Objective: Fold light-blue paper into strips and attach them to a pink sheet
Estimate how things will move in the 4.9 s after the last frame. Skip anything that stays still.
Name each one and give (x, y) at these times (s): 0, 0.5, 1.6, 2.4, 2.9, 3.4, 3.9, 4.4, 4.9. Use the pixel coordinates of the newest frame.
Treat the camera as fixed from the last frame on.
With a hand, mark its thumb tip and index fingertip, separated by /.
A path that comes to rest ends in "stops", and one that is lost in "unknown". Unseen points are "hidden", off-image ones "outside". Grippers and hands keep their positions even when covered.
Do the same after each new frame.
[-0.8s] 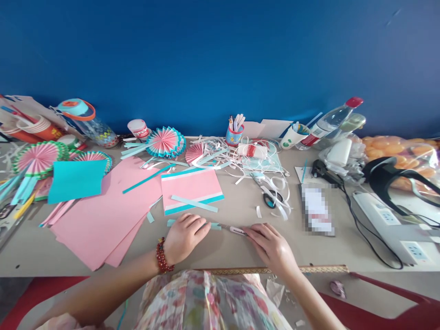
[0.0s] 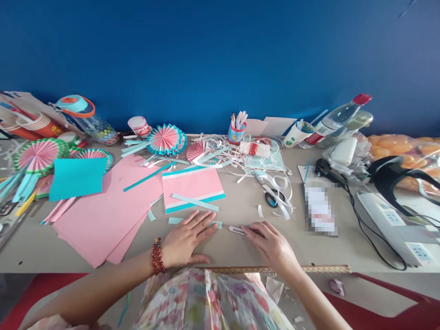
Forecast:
white craft knife: (238, 230) (239, 232) (233, 234) (230, 235) (230, 236) (229, 237) (224, 237) (223, 236) (221, 236)
right hand: (254, 236)/(242, 229) (255, 237)/(241, 230) (247, 241)/(235, 233) (243, 243)/(232, 234) (242, 244)/(233, 235) (241, 245)/(233, 237) (237, 244)/(229, 236) (233, 242)/(225, 235) (231, 242)/(222, 234)

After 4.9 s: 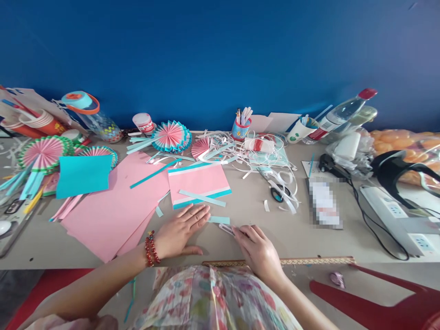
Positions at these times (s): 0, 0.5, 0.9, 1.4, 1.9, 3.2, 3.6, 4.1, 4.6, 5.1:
white craft knife: (229, 231) (225, 231) (221, 231) (219, 230) (214, 229) (224, 224) (219, 225) (216, 227) stops
folded light-blue paper strip: (203, 219) (203, 219) (203, 219) (203, 219) hidden (216, 216) stops
right hand: (239, 236)/(230, 228) (237, 237)/(228, 230) (232, 236)/(222, 229) (231, 235)/(221, 229) (228, 236)/(218, 228) (236, 229)/(226, 224) (233, 231)/(224, 226) (226, 230)/(218, 226) stops

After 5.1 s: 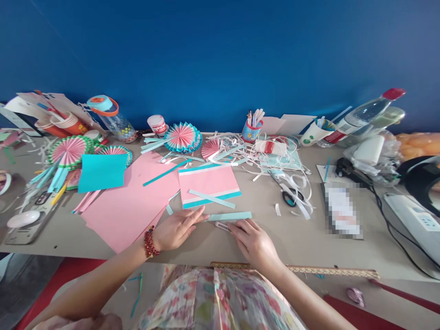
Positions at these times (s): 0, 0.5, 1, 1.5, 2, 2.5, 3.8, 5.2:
white craft knife: (225, 227) (224, 228) (223, 227) (222, 227) (222, 228) (220, 227) (226, 239) (263, 219)
left hand: (193, 226)/(203, 208) (193, 226)/(203, 206) (194, 225)/(204, 205) (202, 219)/(212, 221) (200, 217)/(212, 223) (199, 215)/(211, 223) (198, 214)/(206, 213) (225, 221)/(224, 216)
right hand: (237, 232)/(227, 227) (235, 231)/(226, 227) (234, 231)/(225, 227) (233, 231)/(225, 228) (233, 232)/(225, 229) (231, 232)/(224, 229) (241, 243)/(230, 237) (272, 230)/(266, 221)

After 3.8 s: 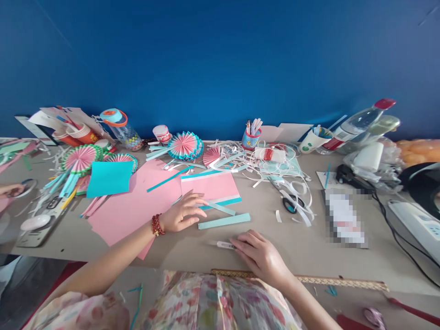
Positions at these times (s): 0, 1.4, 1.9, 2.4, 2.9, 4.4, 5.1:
white craft knife: (226, 246) (263, 225) (261, 233) (260, 240) (259, 240) (266, 230) (254, 234)
folded light-blue paper strip: (224, 221) (225, 222) (221, 226) (220, 226) (219, 226) (213, 244) (207, 230)
left hand: (199, 219)/(207, 219) (226, 227)/(225, 222) (217, 225)/(220, 227) (217, 226)/(220, 225) (216, 223)/(219, 225) (220, 239)/(229, 236) (214, 233)/(230, 229)
right hand: (242, 249)/(230, 243) (272, 237)/(266, 227) (275, 244)/(266, 235) (276, 248)/(263, 240) (276, 247)/(263, 239) (277, 240)/(269, 231) (269, 243)/(258, 235)

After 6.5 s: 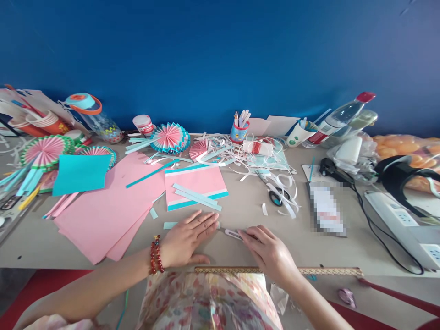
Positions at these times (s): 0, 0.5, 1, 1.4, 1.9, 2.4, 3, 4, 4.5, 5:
white craft knife: (234, 235) (229, 236) (227, 236) (223, 237) (218, 237) (213, 237) (213, 234) (202, 235) (199, 236) (196, 236)
right hand: (250, 241)/(237, 234) (243, 242)/(232, 235) (242, 243)/(231, 238) (236, 244)/(225, 238) (231, 243)/(221, 237) (224, 243)/(215, 237) (224, 239)/(217, 235) (213, 240)/(206, 236) (211, 240)/(203, 237) (207, 240)/(200, 237)

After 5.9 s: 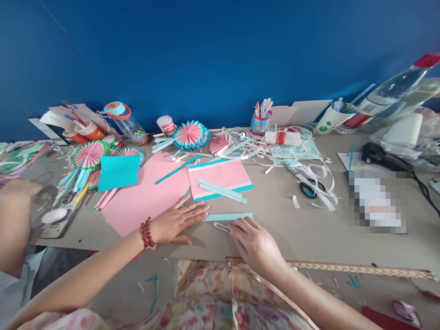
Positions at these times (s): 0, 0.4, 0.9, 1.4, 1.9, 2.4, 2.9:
white craft knife: (223, 227) (222, 227) (222, 228) (222, 227) (219, 227) (218, 228) (216, 244)
left hand: (194, 246)/(209, 215) (194, 246)/(208, 214) (195, 240)/(209, 215) (198, 218)/(211, 221) stops
right hand: (235, 232)/(227, 229) (234, 232)/(227, 228) (235, 232)/(227, 229) (234, 230)/(226, 227) (232, 232)/(224, 229) (231, 234)/(222, 230) (233, 241)/(223, 238)

